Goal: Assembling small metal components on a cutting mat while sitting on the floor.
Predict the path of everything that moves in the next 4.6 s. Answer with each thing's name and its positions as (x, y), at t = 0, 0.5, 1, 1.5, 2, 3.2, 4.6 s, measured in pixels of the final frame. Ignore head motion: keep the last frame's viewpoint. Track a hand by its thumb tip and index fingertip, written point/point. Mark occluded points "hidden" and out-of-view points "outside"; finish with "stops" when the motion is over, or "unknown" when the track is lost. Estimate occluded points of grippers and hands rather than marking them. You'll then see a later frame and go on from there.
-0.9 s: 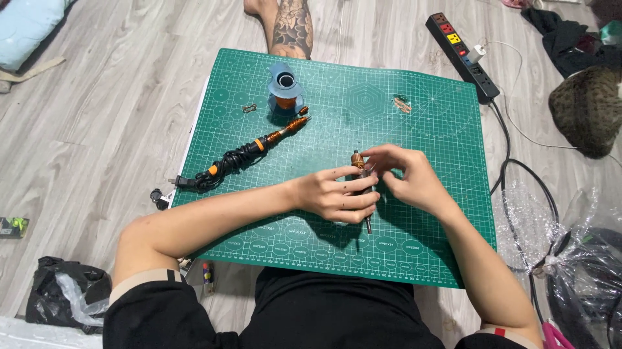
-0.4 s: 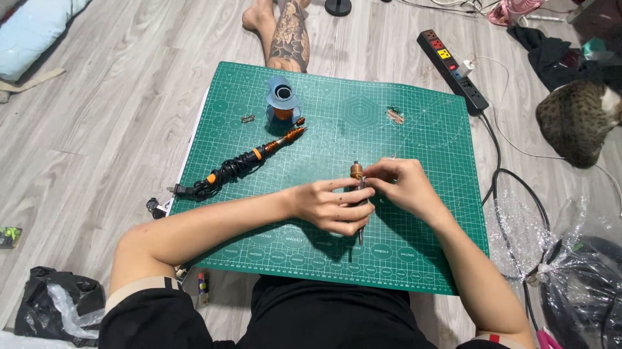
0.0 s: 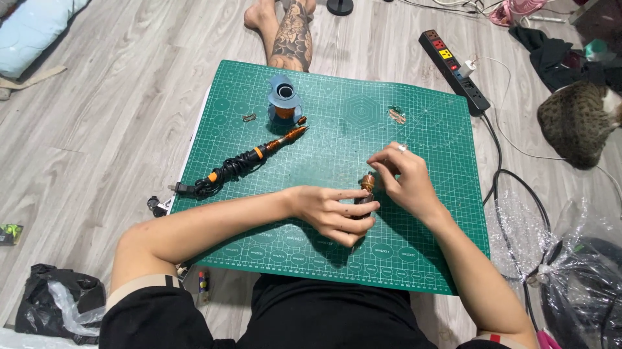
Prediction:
small motor armature with copper end: (364, 195) (363, 191) (361, 188) (362, 181) (367, 197) (370, 198) (367, 193)
left hand: (366, 228)/(362, 230) (370, 221)/(365, 222) (370, 216)/(367, 218) (368, 215)/(362, 217) (364, 228)/(358, 231) (369, 229)/(364, 229) (367, 226)/(366, 224)
right hand: (373, 163)/(368, 163) (373, 167)/(371, 167) (379, 163)/(380, 163) (379, 177)/(380, 177) (383, 156)/(384, 156) (380, 162)/(380, 162) (379, 166)/(378, 164)

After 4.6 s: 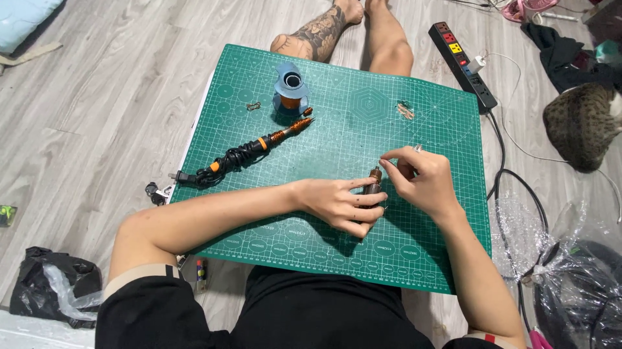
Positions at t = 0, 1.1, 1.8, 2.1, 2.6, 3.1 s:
right hand: (386, 162)/(385, 159) (387, 161)/(386, 158) (389, 156)/(388, 154) (417, 139)/(416, 137) (408, 162)/(410, 165) (409, 154)/(411, 152)

